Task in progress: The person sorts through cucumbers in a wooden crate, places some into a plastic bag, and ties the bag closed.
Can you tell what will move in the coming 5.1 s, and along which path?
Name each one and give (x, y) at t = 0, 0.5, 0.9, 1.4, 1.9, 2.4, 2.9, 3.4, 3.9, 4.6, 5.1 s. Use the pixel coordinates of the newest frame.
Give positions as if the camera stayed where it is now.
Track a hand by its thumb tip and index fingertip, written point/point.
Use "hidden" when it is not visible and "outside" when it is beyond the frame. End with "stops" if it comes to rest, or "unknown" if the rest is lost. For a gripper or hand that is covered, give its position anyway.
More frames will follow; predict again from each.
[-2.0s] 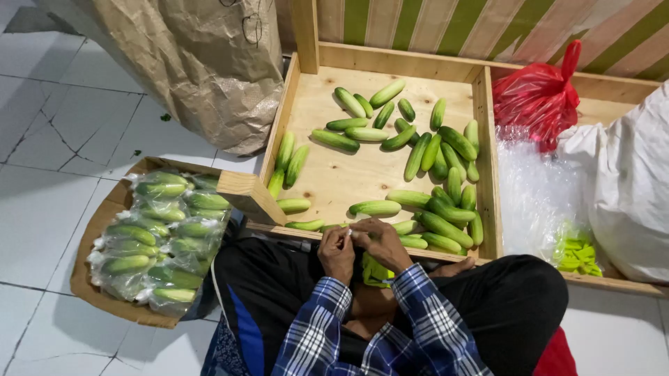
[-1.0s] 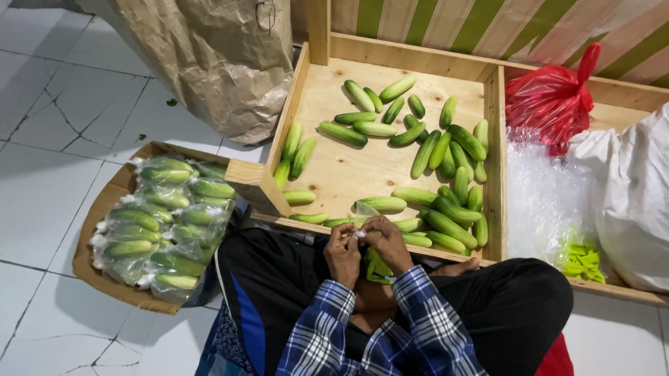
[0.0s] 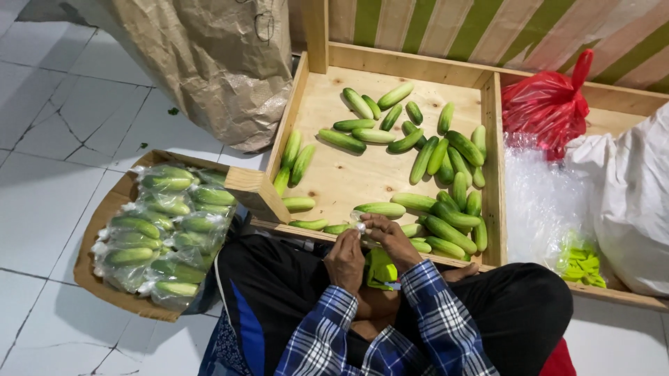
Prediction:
cucumber in a tied clear bag: (361, 231) (359, 230) (357, 231) (358, 230) (356, 227) (346, 221) (294, 238) (198, 244) (182, 236) (195, 227) (196, 226)
left hand: (356, 234)/(360, 231) (347, 228)/(349, 229) (341, 227)/(345, 229) (342, 226)/(346, 227) (349, 218)/(348, 221) (328, 213)/(329, 216) (245, 229)/(247, 232) (143, 236)/(147, 245) (147, 232)/(148, 236) (204, 239)/(195, 226) (193, 247)/(193, 228)
right hand: (363, 233)/(359, 229) (355, 236)/(363, 215) (364, 232)/(354, 221) (364, 230)/(356, 218) (359, 223)/(354, 211) (348, 235)/(354, 201) (321, 251)/(317, 220) (224, 251)/(225, 219) (184, 246)/(200, 227) (216, 243)/(214, 221) (225, 244)/(218, 227)

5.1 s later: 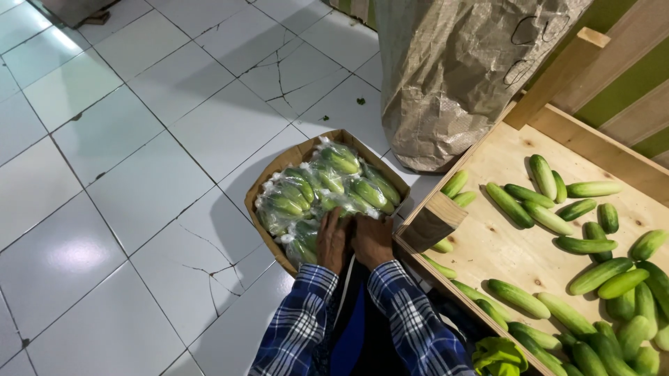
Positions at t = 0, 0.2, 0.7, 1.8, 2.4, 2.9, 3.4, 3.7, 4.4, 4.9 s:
green cucumber: (632, 336) (632, 336) (632, 336) (632, 336) (632, 336) (634, 321) (621, 311) (628, 316) (549, 304) (548, 302)
neon yellow cloth: (499, 356) (499, 356) (499, 356) (499, 356) (499, 356) (499, 356) (499, 356) (499, 356) (493, 355) (521, 372)
left hand: (339, 231)/(344, 213) (339, 230)/(341, 210) (339, 229)/(338, 208) (509, 308)/(514, 304) (607, 339)/(623, 327) (597, 338)/(615, 335) (597, 329)/(608, 319) (609, 318)/(614, 300) (542, 301)/(543, 290) (536, 296)/(538, 270)
right hand: (356, 240)/(357, 221) (354, 238)/(356, 217) (352, 236)/(354, 222) (498, 303)/(504, 311) (615, 333)/(628, 325) (620, 323)/(637, 324) (618, 323)/(636, 312) (616, 313)/(629, 306) (505, 371)/(497, 338) outside/(580, 371)

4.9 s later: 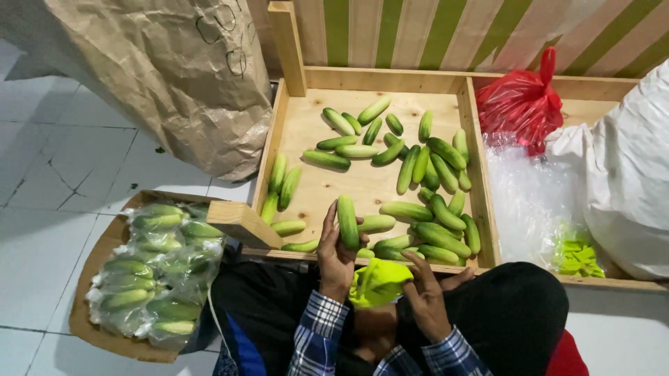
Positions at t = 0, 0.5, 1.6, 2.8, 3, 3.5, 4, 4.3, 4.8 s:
green cucumber: (348, 222) (362, 230) (386, 258) (374, 250) (382, 261) (373, 251) (368, 250) (379, 259) (379, 261)
neon yellow cloth: (379, 282) (360, 276) (402, 243) (390, 266) (390, 260) (375, 276) (376, 276) (393, 234) (394, 231)
left hand: (336, 226)/(336, 203) (348, 231)/(356, 212) (374, 248)/(382, 231) (358, 239)/(367, 223) (374, 250)/(376, 231) (356, 242)/(369, 224) (355, 237)/(362, 221) (362, 242)/(374, 225) (366, 242)/(378, 228)
right hand: (403, 278)/(404, 252) (379, 289)/(379, 278) (405, 253)/(412, 233) (392, 293)/(393, 272) (401, 271)/(402, 255) (390, 294)/(392, 267) (375, 306)/(369, 297) (396, 240)/(398, 218) (397, 229)/(395, 210)

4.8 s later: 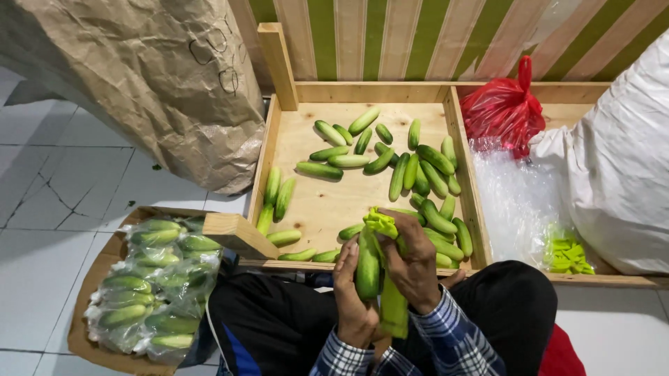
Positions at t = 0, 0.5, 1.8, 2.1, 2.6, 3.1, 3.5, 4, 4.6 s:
green cucumber: (368, 263) (368, 266) (374, 263) (361, 248) (354, 250) (372, 266) (351, 255) (351, 253) (343, 255)
neon yellow cloth: (385, 235) (384, 243) (392, 239) (378, 277) (375, 267) (381, 237) (375, 267) (382, 300) (382, 300)
left hand: (355, 245)/(366, 232) (357, 245)/(363, 235) (365, 242)/(370, 233) (349, 239)/(358, 226) (338, 236)/(347, 224) (359, 243)/(370, 231) (339, 238)/(356, 235) (340, 234)/(356, 233) (331, 237)/(352, 233)
right hand: (383, 231)/(380, 213) (388, 247)/(388, 226) (392, 233)/(392, 212) (384, 305)/(375, 285) (379, 297)/(378, 277) (389, 242)/(392, 227) (392, 273)/(392, 257) (486, 200)/(483, 197) (489, 209)/(486, 206)

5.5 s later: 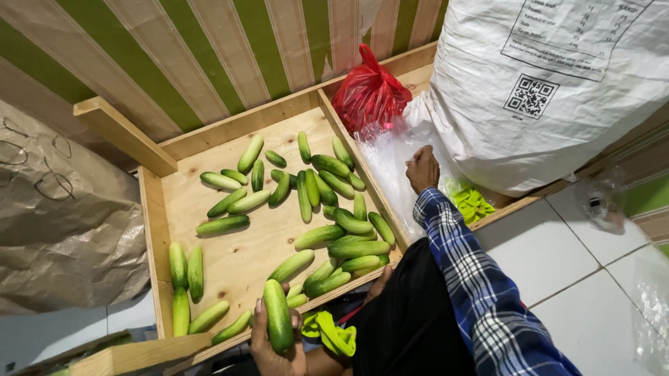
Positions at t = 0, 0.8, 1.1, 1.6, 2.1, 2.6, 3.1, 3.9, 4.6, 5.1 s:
green cucumber: (278, 315) (272, 328) (267, 328) (264, 321) (284, 304) (277, 280) (288, 276) (283, 296) (286, 286) (276, 305)
clear plastic bag: (406, 157) (301, 243) (293, 257) (261, 288) (253, 304) (244, 284) (253, 293) (264, 299) (283, 299) (274, 303)
left hand: (259, 304)/(278, 290) (249, 318)/(282, 288) (249, 316)/(268, 315) (244, 315)/(247, 292) (240, 316)/(233, 301) (271, 307)/(244, 293) (259, 309)/(248, 301) (250, 295)/(250, 292) (271, 282)/(274, 277) (269, 281)/(271, 279)
right hand: (413, 161)/(418, 157) (325, 227)/(324, 233) (305, 251)/(306, 254) (281, 293)/(282, 285) (282, 312)/(277, 295) (256, 300)/(266, 273) (278, 295)/(271, 275) (293, 314)/(275, 278) (297, 301)/(277, 274) (285, 300)/(283, 279)

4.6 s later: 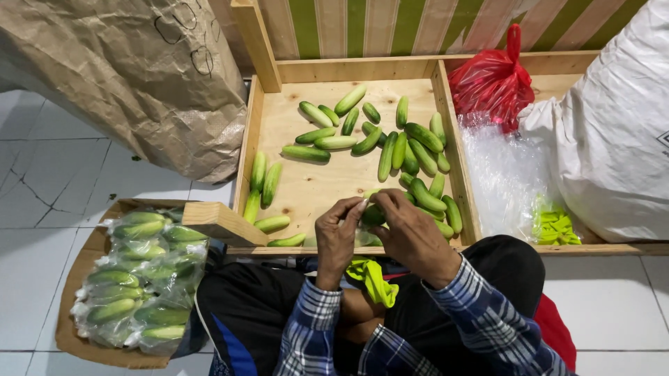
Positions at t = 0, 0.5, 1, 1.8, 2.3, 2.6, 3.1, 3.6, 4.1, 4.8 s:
green cucumber: (373, 213) (364, 223) (358, 221) (358, 212) (351, 227) (360, 224) (356, 221) (367, 221) (358, 221) (365, 210)
clear plastic bag: (368, 222) (363, 220) (358, 218) (359, 208) (352, 222) (362, 213) (357, 216) (367, 215) (358, 216) (368, 205)
left hand: (365, 203)/(368, 200) (368, 200)/(370, 199) (353, 199)/(360, 195) (343, 197)/(355, 190) (337, 201)/(349, 187) (355, 200)/(359, 196) (337, 202)/(345, 199) (356, 199)/(360, 199) (345, 202)/(357, 202) (352, 192)/(358, 189)
right hand: (377, 230)/(370, 199) (372, 223)/(376, 205) (383, 204)/(380, 199) (380, 207)/(370, 200) (370, 210)/(361, 216) (377, 207)/(370, 212) (388, 205)/(374, 206) (387, 211)/(382, 215) (376, 209)/(371, 209) (396, 198)/(392, 172)

